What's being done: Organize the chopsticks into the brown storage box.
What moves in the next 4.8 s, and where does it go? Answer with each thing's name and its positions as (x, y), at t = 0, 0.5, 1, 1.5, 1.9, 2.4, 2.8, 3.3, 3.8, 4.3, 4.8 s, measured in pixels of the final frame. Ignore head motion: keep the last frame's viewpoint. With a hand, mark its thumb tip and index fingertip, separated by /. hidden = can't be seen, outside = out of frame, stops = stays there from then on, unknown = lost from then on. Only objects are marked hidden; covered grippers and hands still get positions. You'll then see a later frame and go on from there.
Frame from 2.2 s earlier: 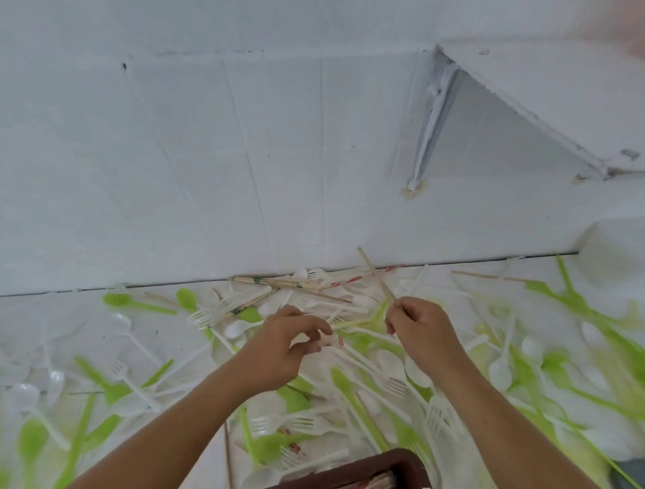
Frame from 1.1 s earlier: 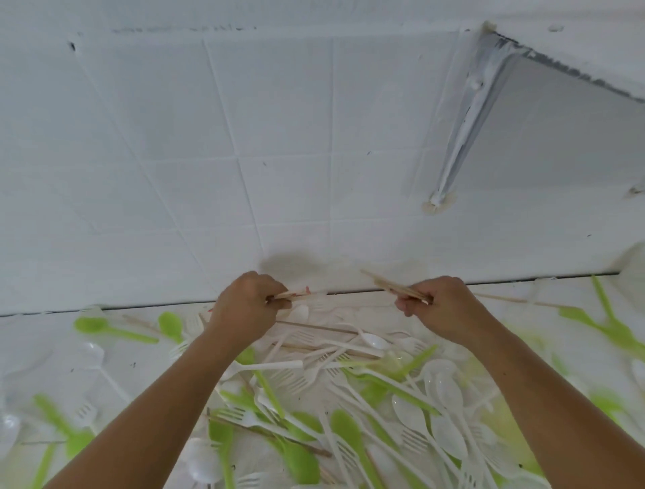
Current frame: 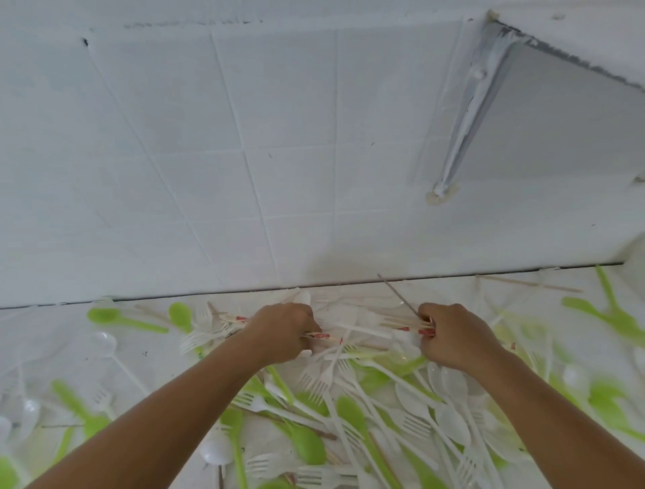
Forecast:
bunch of wooden chopsticks: (302, 333) (308, 343) (335, 332) (340, 333) (369, 272) (453, 273) (436, 291) (324, 446) outside outside outside
bunch of wooden chopsticks: (423, 323) (427, 297) (450, 319) (450, 332) (557, 297) (542, 282) (590, 296) (529, 473) (403, 440) (413, 460) outside
left hand: (318, 343)/(324, 331) (306, 348)/(311, 338) (339, 340)/(338, 331) (337, 338)/(339, 334) (360, 276)/(359, 287) (449, 277)/(455, 290) (462, 302)/(419, 313) outside outside outside outside
right hand: (432, 340)/(425, 333) (420, 298)/(444, 334) (457, 329)/(461, 344) (461, 340)/(466, 359) (561, 315)/(552, 314) (564, 299)/(558, 294) (602, 316)/(598, 308) (510, 488)/outside outside outside outside

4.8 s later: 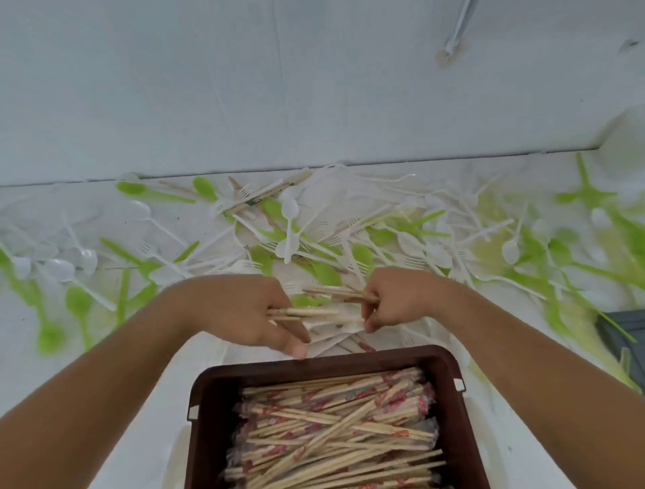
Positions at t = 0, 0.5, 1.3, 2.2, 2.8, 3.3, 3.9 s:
bunch of wooden chopsticks: (287, 315) (298, 327) (267, 295) (261, 274) (291, 234) (410, 183) outside
bunch of wooden chopsticks: (358, 295) (361, 301) (336, 309) (349, 277) (390, 251) (639, 285) outside
left hand: (307, 354)/(307, 345) (308, 348)/(297, 324) (245, 290)/(259, 304) (257, 277)/(280, 284) (304, 245)/(321, 248) (449, 185)/(422, 233) outside
right hand: (366, 328)/(365, 326) (370, 311)/(375, 309) (358, 325)/(363, 322) (354, 305)/(366, 298) (376, 260)/(389, 264) (594, 311)/(609, 295) outside

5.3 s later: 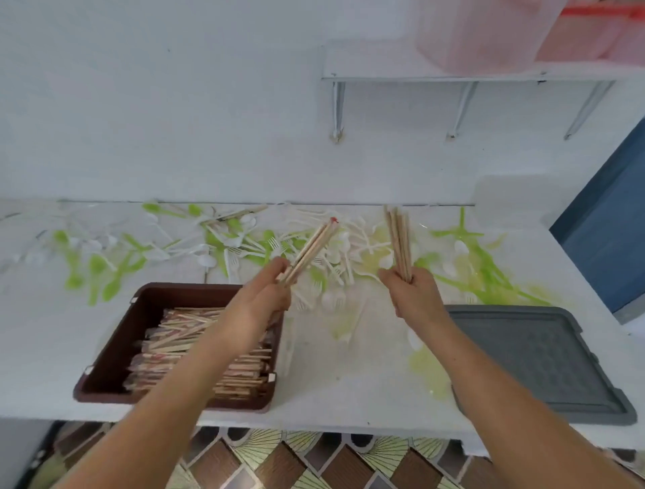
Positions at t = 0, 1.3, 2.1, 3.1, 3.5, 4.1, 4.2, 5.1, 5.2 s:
grey plastic lid: (539, 363) (539, 363) (545, 331) (300, 243) (235, 322) (218, 352) (216, 351) (225, 338) (223, 344)
left hand: (282, 292)/(290, 286) (422, 318)/(430, 319) (511, 315)/(483, 299) (218, 238)/(226, 196) (127, 310)/(139, 289) (83, 345)/(93, 335) (81, 346)/(93, 335) (112, 321)/(109, 315) (113, 327)/(108, 321)
right hand: (378, 270)/(403, 292) (515, 330)/(503, 314) outside (383, 238)/(377, 235) (287, 316)/(291, 328) (265, 343)/(275, 332) (263, 342)/(273, 328) (271, 319)/(270, 327) (270, 329)/(267, 334)

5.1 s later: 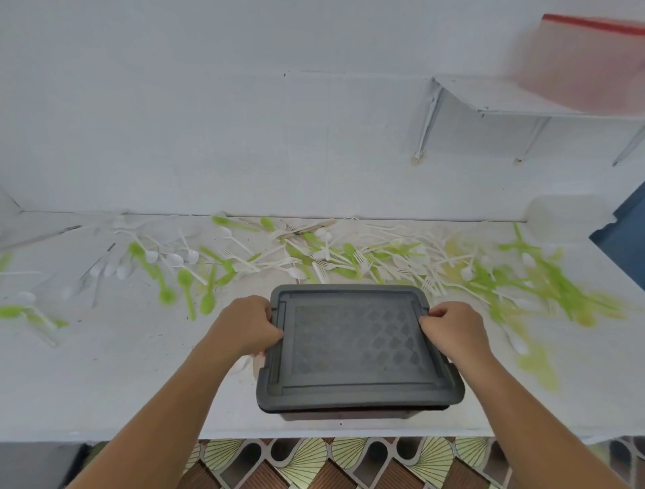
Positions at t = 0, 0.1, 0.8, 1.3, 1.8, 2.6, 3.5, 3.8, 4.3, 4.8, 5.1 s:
grey plastic lid: (355, 347) (352, 352) (394, 260) (370, 258) (368, 262) (366, 251) stops
few loose wooden chopsticks: (301, 288) (301, 288) (301, 288) (301, 288) (296, 285) (250, 229) (269, 207) (268, 213) (238, 202) (243, 206) (285, 216)
chopsticks with green-printed wrapper: (306, 229) (306, 229) (306, 229) (306, 229) (306, 229) (306, 229) (323, 209) (298, 221) (302, 206) (300, 248) (302, 261)
left hand: (273, 331)/(267, 325) (273, 337)/(266, 331) (287, 244)/(293, 244) (306, 279)/(288, 289) (296, 288)/(290, 277) (243, 240)/(244, 242) (258, 225)/(265, 220) (261, 225)/(264, 226) (229, 210)/(237, 211) (239, 221)/(238, 227) (284, 229)/(287, 229)
right hand: (427, 326)/(432, 333) (425, 336)/(432, 340) (448, 237)/(450, 254) (419, 244)/(417, 251) (412, 248)/(415, 245) (350, 224)/(340, 215) (334, 213)/(334, 218) (300, 228)/(302, 231) (307, 217)/(310, 217) (303, 253)/(307, 255) (307, 263)/(310, 263)

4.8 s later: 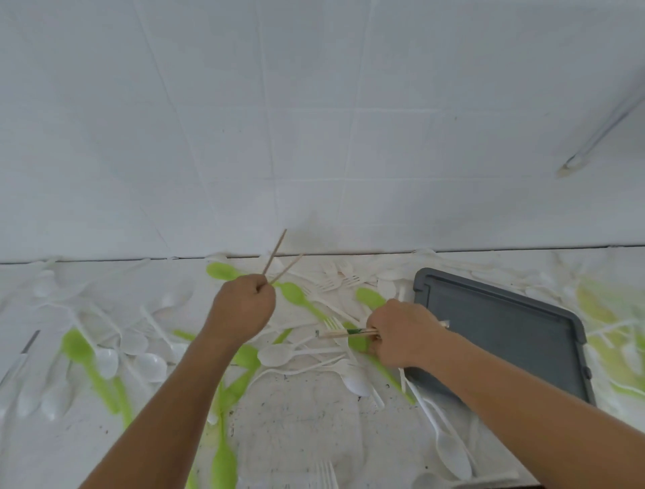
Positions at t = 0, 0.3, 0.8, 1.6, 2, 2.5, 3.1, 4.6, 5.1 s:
grey plastic lid: (501, 343) (501, 343) (501, 343) (501, 343) (501, 343) (501, 343) (501, 343) (501, 343) (586, 327)
few loose wooden chopsticks: (270, 270) (343, 278) (361, 301) (354, 284) (329, 272) (362, 303) (620, 377) (457, 318) (459, 321)
chopsticks with green-printed wrapper: (371, 331) (376, 355) (431, 324) (419, 344) (426, 343) (490, 294) (581, 285) (530, 318) (545, 326)
left hand: (260, 289)/(262, 305) (337, 294)/(341, 293) (332, 314)/(345, 320) (332, 290)/(343, 294) (306, 275)/(315, 285) (332, 313)/(350, 301) (481, 295)/(467, 366) (429, 313)/(409, 343) (441, 337)/(434, 313)
right hand: (376, 340)/(383, 344) (386, 359)/(387, 356) (431, 333)/(446, 344) (423, 348)/(430, 348) (426, 351)/(429, 349) (472, 303)/(490, 315) (544, 261)/(546, 283) (535, 341)/(517, 344) (525, 347)/(545, 329)

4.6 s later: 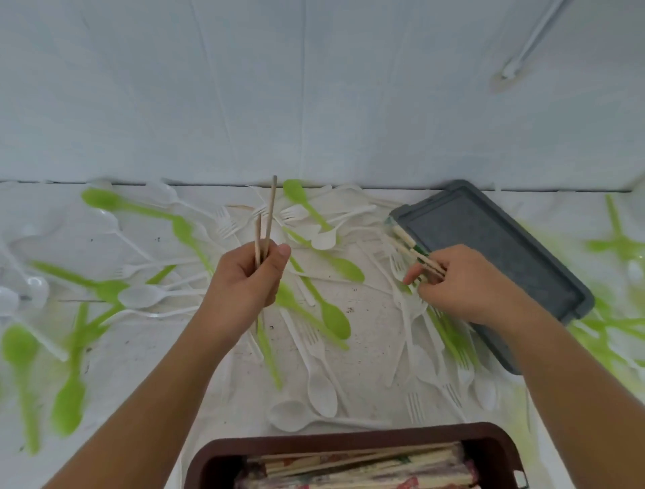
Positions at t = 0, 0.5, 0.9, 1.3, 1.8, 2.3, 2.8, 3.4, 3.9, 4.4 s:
grey plastic lid: (492, 267) (490, 272) (550, 263) (614, 301) (601, 349) stops
few loose wooden chopsticks: (263, 247) (327, 257) (360, 259) (421, 291) (360, 271) hidden outside outside hidden hidden
chopsticks with green-printed wrapper: (423, 259) (446, 270) (557, 260) (562, 278) (554, 283) outside outside outside outside hidden
left hand: (290, 247)/(269, 282) (333, 278)/(333, 253) (343, 269)/(349, 266) (428, 310)/(427, 276) (367, 289)/(372, 260) unknown
right hand: (428, 284)/(405, 287) (422, 291)/(451, 273) (566, 282)/(572, 285) (563, 298)/(575, 301) (544, 295)/(566, 317) outside outside outside outside outside

